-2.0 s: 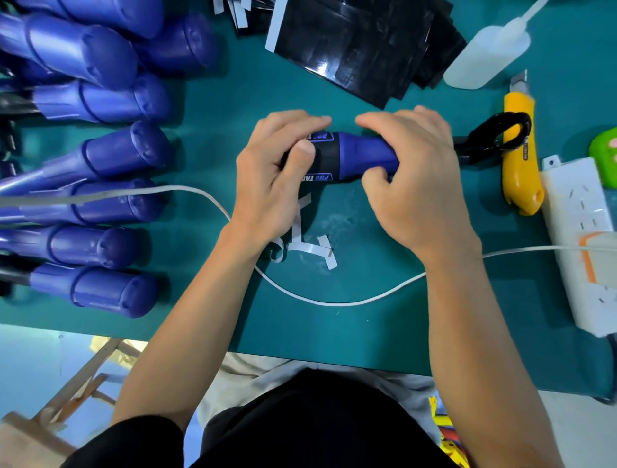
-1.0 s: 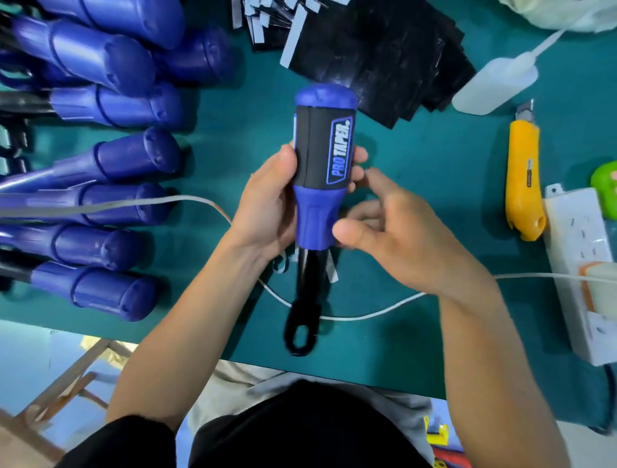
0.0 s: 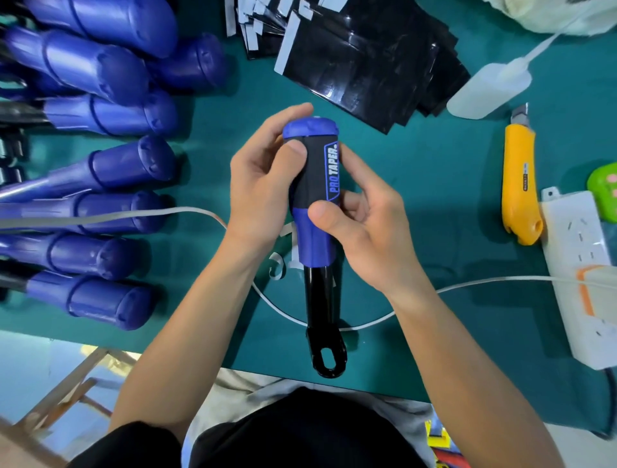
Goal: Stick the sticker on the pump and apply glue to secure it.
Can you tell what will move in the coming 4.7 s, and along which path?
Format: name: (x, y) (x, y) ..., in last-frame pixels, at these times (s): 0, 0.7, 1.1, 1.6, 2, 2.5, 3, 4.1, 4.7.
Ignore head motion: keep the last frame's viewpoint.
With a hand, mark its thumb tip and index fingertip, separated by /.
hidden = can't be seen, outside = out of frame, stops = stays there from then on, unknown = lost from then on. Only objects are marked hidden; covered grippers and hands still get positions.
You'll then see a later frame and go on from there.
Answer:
blue and black pump with ProTaper sticker: (316, 243) (325, 244) (321, 251) (330, 244) (338, 239) (337, 243) (334, 246) (334, 247) (338, 242)
left hand: (300, 150)/(312, 120) (326, 187)/(315, 125) (299, 147)/(308, 139) (329, 183)/(317, 123) (335, 196)/(322, 124) (336, 219)/(339, 117) (330, 218)/(340, 123) (322, 187)/(334, 124) (324, 189)/(320, 131)
right hand: (309, 201)/(330, 146) (319, 194)/(335, 152) (307, 210)/(326, 150) (323, 200)/(332, 156) (345, 195)/(335, 162) (331, 212)/(339, 155) (328, 219)/(347, 140) (323, 215)/(344, 145) (333, 210)/(343, 155)

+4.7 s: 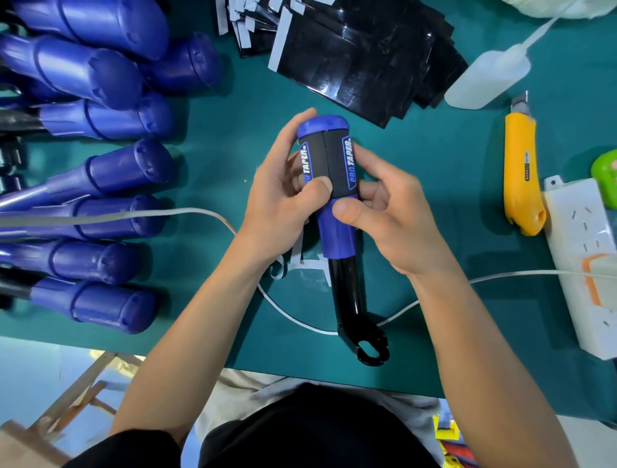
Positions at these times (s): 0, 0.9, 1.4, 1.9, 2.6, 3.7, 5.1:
blue and black pump with ProTaper sticker: (337, 238) (375, 225) (366, 224) (372, 220) (374, 218) (373, 216) (379, 220)
translucent white glue bottle: (489, 77) (489, 77) (489, 77) (495, 97) (421, 278) (412, 269) (497, 263)
left hand: (321, 185)/(316, 127) (337, 179)/(322, 139) (319, 199)/(326, 160) (325, 202)/(335, 148) (325, 195)/(345, 151) (318, 182)/(346, 152) (337, 182)/(351, 153)
right hand: (331, 206)/(340, 150) (365, 177)/(339, 169) (411, 158)/(408, 139) (465, 112)/(500, 93) (418, 278)/(416, 244) (406, 273)/(400, 237) (491, 263)/(499, 210)

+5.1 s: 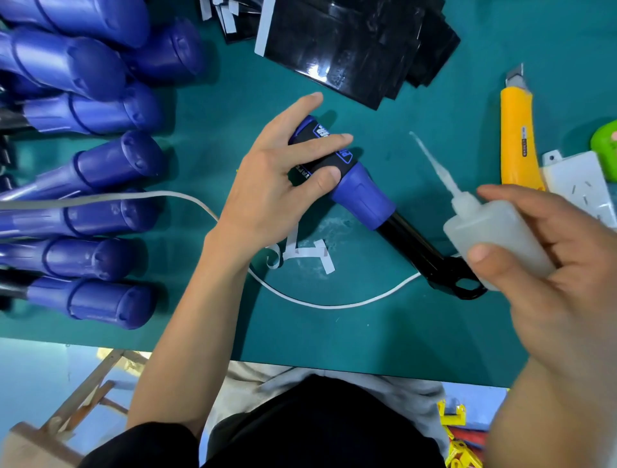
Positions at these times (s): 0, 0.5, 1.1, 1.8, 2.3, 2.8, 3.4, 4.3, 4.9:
blue and black pump with ProTaper sticker: (374, 205) (374, 203) (374, 203) (378, 206) (381, 202) (364, 192) (359, 180) (358, 188) (355, 188)
translucent white glue bottle: (494, 239) (495, 139) (437, 117) stops
left hand: (329, 168)/(342, 137) (330, 169)/(341, 142) (332, 167)/(340, 147) (338, 168)/(346, 148) (332, 148)/(344, 143) (310, 160)/(318, 143) (316, 171)/(325, 143) (318, 171)/(323, 153) (312, 172)/(313, 160)
right hand: (487, 240)/(494, 186) (477, 145)/(495, 98) (425, 134)/(443, 102) (425, 133)/(441, 101) (514, 140)/(532, 91) (362, 205)/(365, 173) (364, 194)/(361, 154) (366, 195)/(358, 162) (364, 196)/(357, 161)

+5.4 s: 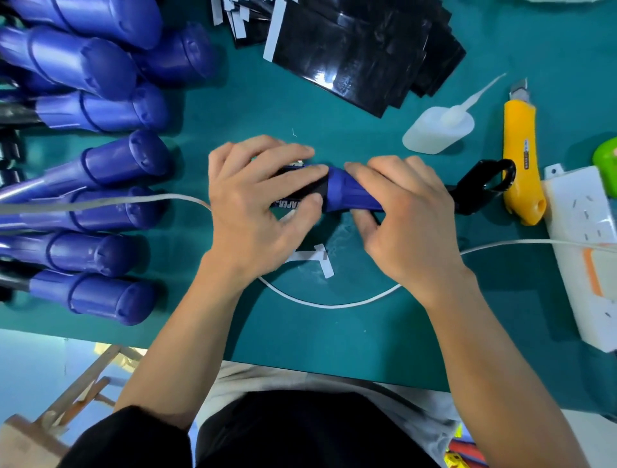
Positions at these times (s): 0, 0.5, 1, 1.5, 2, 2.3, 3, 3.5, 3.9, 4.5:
blue and black pump with ProTaper sticker: (361, 193) (360, 192) (358, 196) (356, 198) (360, 200) (362, 197) (365, 209) outside outside outside
left hand: (311, 181)/(319, 164) (321, 180)/(327, 172) (319, 189)/(330, 170) (323, 195)/(324, 164) (331, 212)/(318, 162) (323, 211)/(315, 171) (253, 162)/(286, 153) (512, 406)/(508, 295) outside outside
right hand: (365, 201)/(357, 169) (368, 202)/(360, 166) (370, 204)/(361, 168) (370, 203)/(359, 170) (373, 202)/(355, 173) (369, 203)/(354, 170) (366, 219)/(356, 179) outside/(606, 311) outside outside

